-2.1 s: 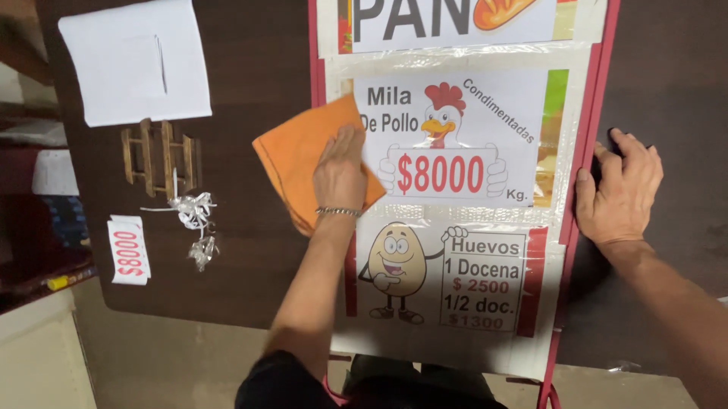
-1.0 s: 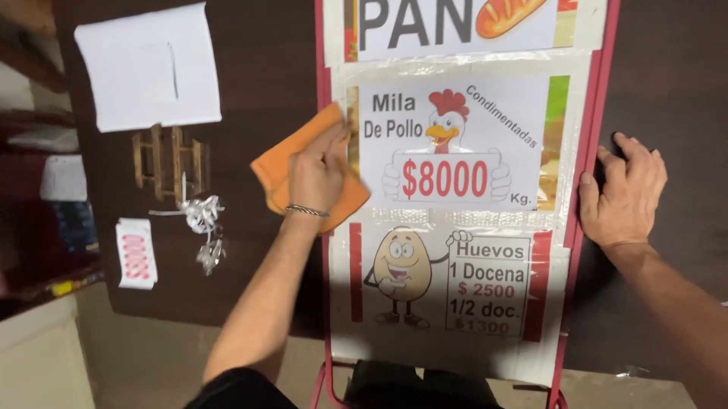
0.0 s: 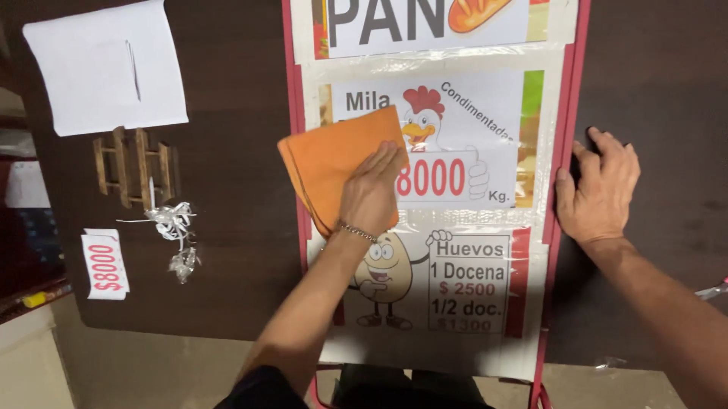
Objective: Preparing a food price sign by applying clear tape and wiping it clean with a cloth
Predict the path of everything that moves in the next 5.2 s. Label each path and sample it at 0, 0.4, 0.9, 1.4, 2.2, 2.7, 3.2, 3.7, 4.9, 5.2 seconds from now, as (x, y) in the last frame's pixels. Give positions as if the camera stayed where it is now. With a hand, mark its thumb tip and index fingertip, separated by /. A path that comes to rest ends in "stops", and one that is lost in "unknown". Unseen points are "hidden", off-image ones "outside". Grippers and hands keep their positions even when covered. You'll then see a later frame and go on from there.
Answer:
orange cloth: (336, 165) (365, 138) (435, 122) (467, 129) (469, 172) (330, 176) (314, 197) (309, 205) (439, 130) (447, 138)
left hand: (373, 168)/(403, 148) (415, 156)/(439, 131) (486, 150)/(514, 123) (535, 147)/(553, 124) (528, 176)/(498, 116) (346, 148)/(330, 123) (310, 184)/(334, 157) (305, 192)/(333, 176) (499, 132)/(520, 121) (516, 152)/(528, 147)

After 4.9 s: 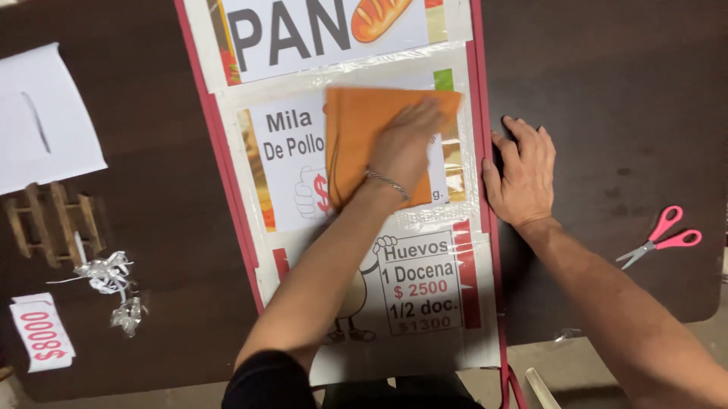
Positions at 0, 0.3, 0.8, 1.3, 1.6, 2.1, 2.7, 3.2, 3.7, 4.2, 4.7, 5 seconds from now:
orange cloth: (378, 136) (388, 142) (370, 175) (169, 284) (171, 303) stops
strip of clear tape: (566, 335) (566, 335) (566, 335) (566, 335) (566, 335) (566, 335) (566, 335) (557, 339) outside outside outside outside
left hand: (427, 134)/(444, 121) (448, 150)/(458, 144) (405, 192)/(427, 185) (115, 342)/(75, 305) outside/(230, 378) outside outside outside outside outside outside unknown
right hand: (484, 161)/(492, 138) (482, 161)/(492, 139) (483, 160)/(490, 138) (487, 171)/(493, 138) (584, 294)/(579, 254) outside/(594, 405) (549, 316)/(548, 293) (552, 313)/(550, 310) (637, 405)/(634, 408) outside outside outside

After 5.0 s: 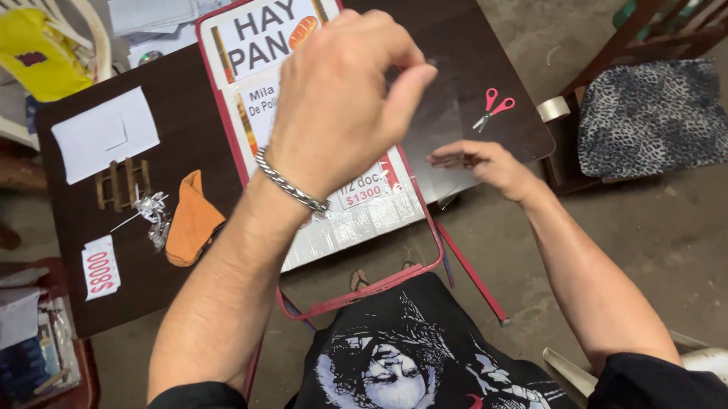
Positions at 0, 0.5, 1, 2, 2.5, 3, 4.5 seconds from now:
strip of clear tape: (438, 119) (344, 153) (308, 188) (287, 98) (284, 93) stops
left hand: (426, 71)/(410, 76) (252, 116)/(246, 129) (231, 214)/(229, 209) (243, 140)/(248, 142) (246, 138)/(251, 144) (248, 132)/(254, 142) (252, 133)/(256, 144)
right hand: (472, 172)/(435, 154) (441, 171)/(437, 158) (404, 161)/(405, 156) (367, 91)/(367, 85) (372, 91)/(372, 92) (373, 93)/(380, 84) (368, 92)/(372, 82)

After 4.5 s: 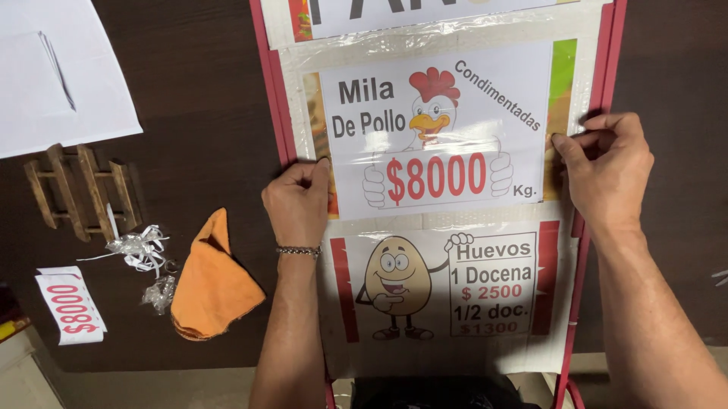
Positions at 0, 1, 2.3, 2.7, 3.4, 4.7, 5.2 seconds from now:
left hand: (324, 162)/(329, 185) (328, 160)/(329, 184) (427, 150)/(438, 54) (418, 171)/(460, 72) (347, 223)/(370, 117) (533, 263)/(554, 167) (608, 249)/(593, 147)
right hand: (560, 138)/(585, 128) (550, 132)/(585, 126) (541, 134)/(584, 130) (540, 136)/(585, 129) (541, 135)/(588, 130) (632, 111)/(625, 140) (664, 168)/(665, 168)

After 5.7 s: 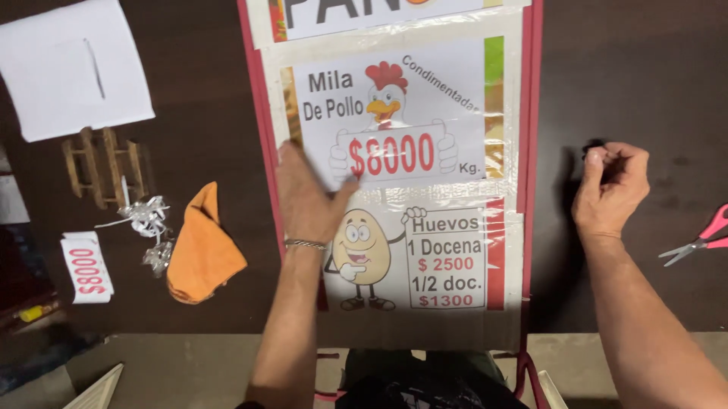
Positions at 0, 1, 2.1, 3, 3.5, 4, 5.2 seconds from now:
orange cloth: (202, 251) (203, 251) (24, 292) (209, 204) (415, 301) (351, 348) (400, 187)
clump of crumpled tape and white paper scraps: (150, 229) (150, 229) (150, 229) (150, 229) (152, 213) (147, 220) (147, 220)
left hand: (365, 184)/(297, 145) (208, 239)/(192, 231) outside/(6, 276) (264, 299)/(255, 274) (181, 240)/(152, 226) (324, 334)/(320, 337) (426, 180)/(392, 136)
right hand: (597, 153)/(606, 153) (607, 148)/(614, 147) (529, 140)/(529, 139) (279, 185)/(275, 169) (443, 295)/(446, 288) (376, 356)/(374, 325) (526, 178)/(537, 140)

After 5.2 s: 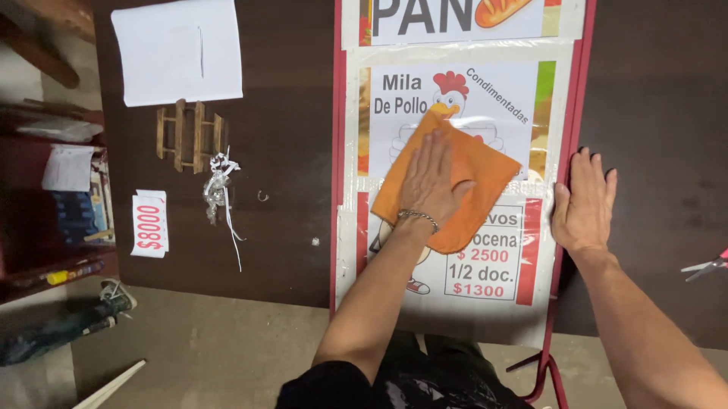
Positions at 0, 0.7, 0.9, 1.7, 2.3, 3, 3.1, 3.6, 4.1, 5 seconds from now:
orange cloth: (449, 182) (395, 182) (393, 176) (398, 185) (401, 182) (380, 167) (393, 159) (447, 155) (448, 152) (473, 157)
left hand: (471, 180)/(446, 138) (409, 166)/(372, 138) (410, 164)/(369, 134) (410, 188)/(385, 150) (324, 171)/(273, 195) (407, 162)/(428, 149) (425, 159)/(447, 147) (480, 164)/(509, 161) (474, 159)/(508, 153) (500, 172)/(537, 171)
right hand: (564, 187)/(577, 155) (561, 186)/(568, 157) (562, 186)/(567, 157) (564, 187)/(570, 158) (563, 187)/(568, 159) stops

